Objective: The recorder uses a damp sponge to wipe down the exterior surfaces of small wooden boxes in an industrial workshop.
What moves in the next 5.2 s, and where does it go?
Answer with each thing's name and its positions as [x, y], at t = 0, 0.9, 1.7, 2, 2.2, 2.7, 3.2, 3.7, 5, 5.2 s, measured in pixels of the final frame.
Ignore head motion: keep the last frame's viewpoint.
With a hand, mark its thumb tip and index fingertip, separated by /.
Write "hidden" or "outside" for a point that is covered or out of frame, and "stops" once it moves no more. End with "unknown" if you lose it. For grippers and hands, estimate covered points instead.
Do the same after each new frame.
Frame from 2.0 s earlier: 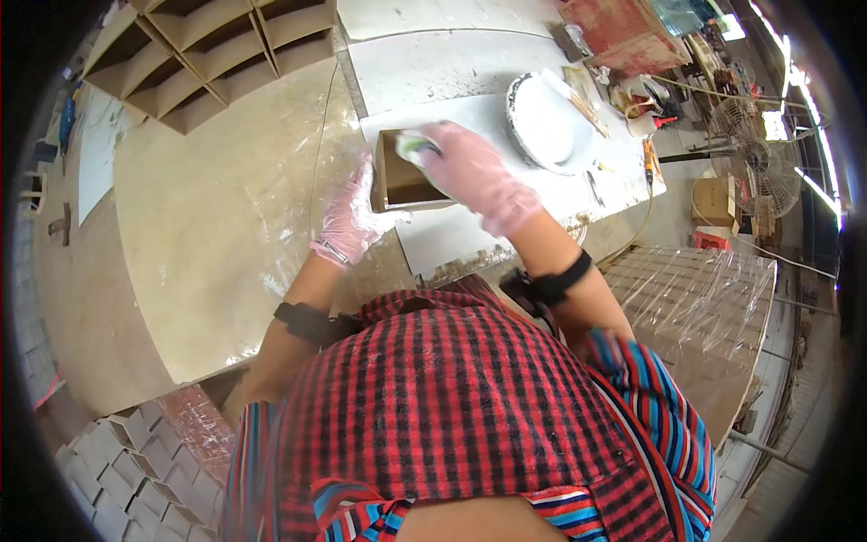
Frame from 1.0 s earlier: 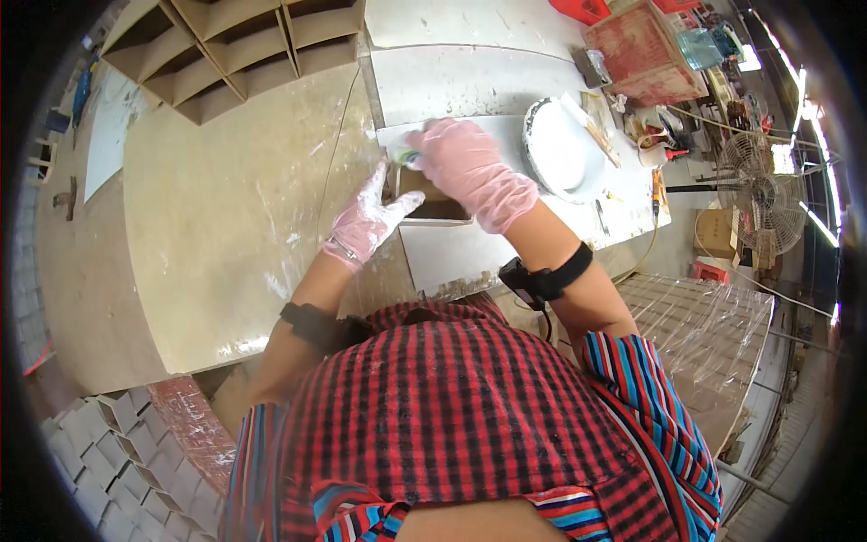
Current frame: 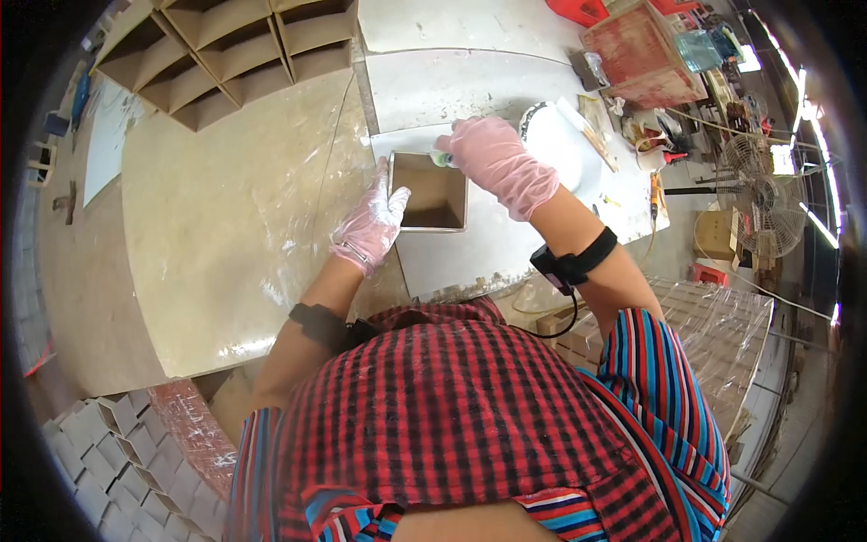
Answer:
small open wooden box: [428, 191] [425, 192] [426, 190] [411, 192] [405, 195] [402, 212] [397, 192] [396, 162] [381, 121] [356, 117]
green sponge: [444, 156] [463, 225] [555, 170] [540, 169] [540, 165] [577, 171] [514, 190] [437, 195] [480, 106] [444, 185]
left hand: [405, 195]/[382, 161] [401, 188]/[381, 156] [443, 210]/[444, 200] [437, 216]/[430, 212] [430, 222]/[422, 219] [425, 239]/[422, 201] [361, 183]/[377, 169] [425, 173]/[415, 148] [345, 122]/[361, 96] [320, 133]/[333, 104]
right hand: [453, 153]/[441, 148] [467, 231]/[464, 214] [556, 168]/[562, 162] [541, 167]/[543, 166] [542, 167]/[545, 161] [589, 156]/[571, 150] [516, 166]/[498, 157] [447, 207]/[436, 180] [474, 128]/[486, 79] [444, 172]/[458, 120]

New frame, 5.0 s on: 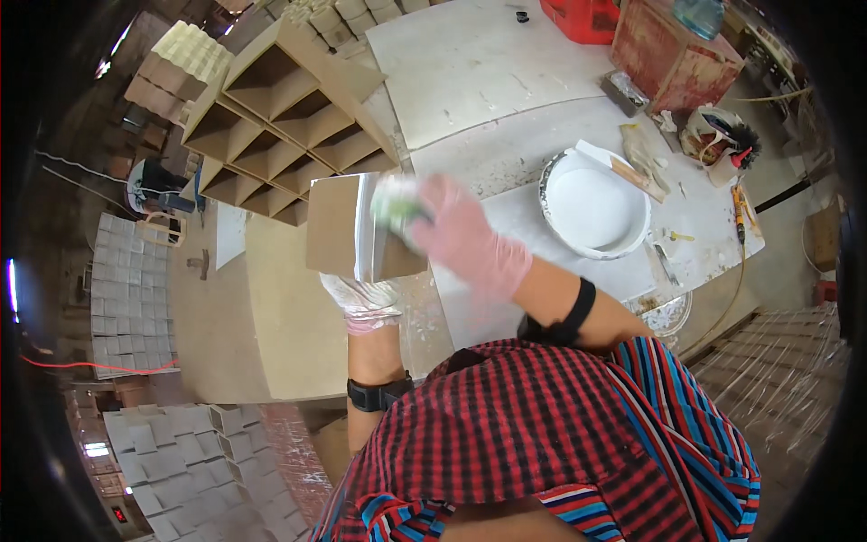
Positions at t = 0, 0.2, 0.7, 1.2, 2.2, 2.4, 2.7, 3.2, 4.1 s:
small open wooden box: [363, 228] [359, 224] [349, 230] [387, 241] [435, 262] [406, 259] [413, 258] [426, 262] [418, 253]
green sponge: [398, 206] [372, 272] [374, 231] [405, 229] [381, 186] [425, 259] [423, 222] [425, 250] [406, 300]
left hand: [331, 236]/[350, 212] [331, 241]/[345, 217] [312, 239]/[334, 210] [356, 230]/[377, 206] [417, 248]/[428, 230] [417, 249]/[421, 228] [406, 257]/[403, 235] [424, 249]/[424, 225] [416, 256]/[425, 240]
right hand: [404, 223]/[391, 186] [382, 261]/[364, 229] [389, 242]/[374, 226] [421, 235]/[411, 222] [391, 200]/[376, 187] [436, 255]/[416, 242] [441, 230]/[422, 216] [437, 237]/[417, 223] [425, 290]/[400, 278]

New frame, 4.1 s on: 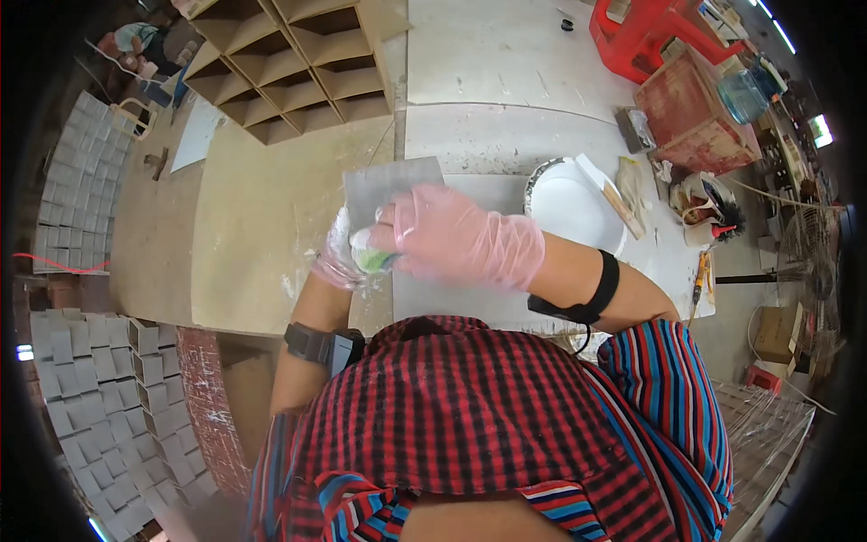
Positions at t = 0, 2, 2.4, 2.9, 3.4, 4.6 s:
small open wooden box: [394, 206] [418, 229] [398, 215] [397, 211] [363, 188] [376, 202]
green sponge: [373, 251] [394, 148] [400, 246] [474, 140] [429, 169] [400, 123]
left hand: [391, 208]/[404, 195] [379, 192]/[412, 189] [358, 189]/[396, 178] [350, 200]/[379, 184] [355, 171]/[368, 154] [347, 169]/[378, 166]
right hand: [395, 246]/[373, 226] [410, 161]/[393, 133] [419, 238]/[399, 216] [474, 109]/[461, 102] [420, 177]/[431, 151] [393, 154]/[397, 132]

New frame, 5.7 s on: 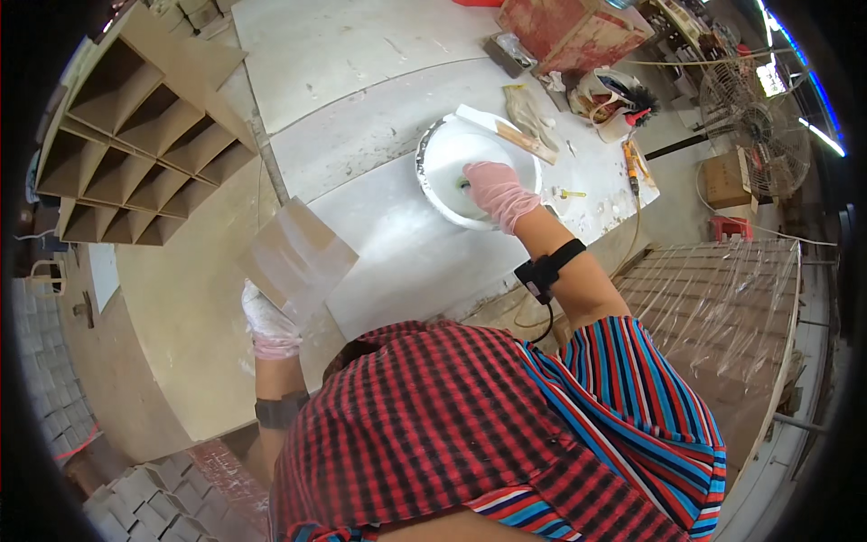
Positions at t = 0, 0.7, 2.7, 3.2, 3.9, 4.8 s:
small open wooden box: [298, 259] [310, 239] [272, 288] [272, 291] [283, 289] [274, 303]
green sponge: [467, 187] [493, 179] [253, 359] [253, 346] [232, 212] [246, 238]
left hand: [252, 263]/[272, 242] [256, 238]/[282, 216] [240, 283]/[260, 261] [244, 296]/[265, 270] [229, 277]/[253, 253] [240, 297]/[250, 263]
right hand: [466, 189]/[471, 177] [487, 156]/[475, 155] [247, 345]/[227, 322] [259, 344]/[236, 323] [243, 231]/[227, 206] [253, 256]/[238, 228]

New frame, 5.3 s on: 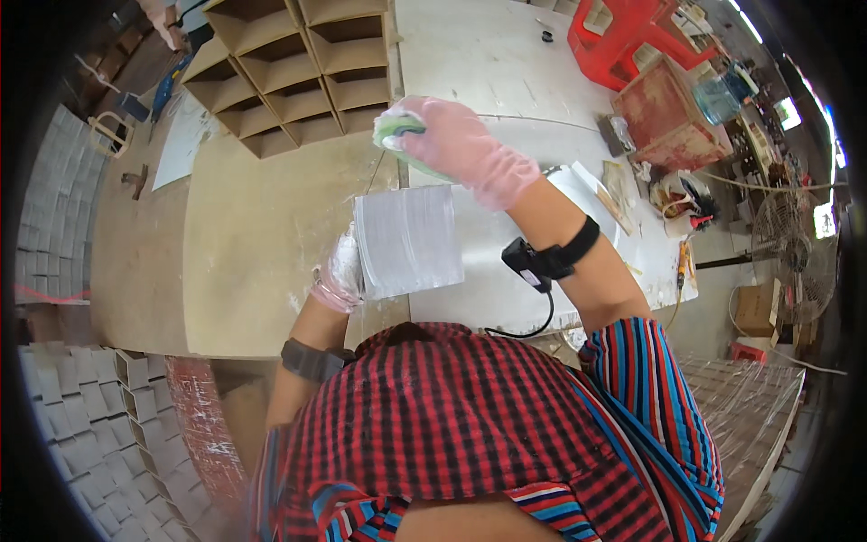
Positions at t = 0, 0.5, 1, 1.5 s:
small open wooden box: [408, 241] [381, 217] [368, 195] [352, 208]
green sponge: [401, 135] [410, 168] [407, 181] [411, 208]
left hand: [364, 210]/[396, 206] [355, 220]/[378, 205] [346, 197]/[367, 182] [350, 200]/[364, 177]
right hand: [393, 140]/[395, 120] [408, 169]/[414, 151] [410, 189]/[420, 167] [410, 216]/[409, 190]

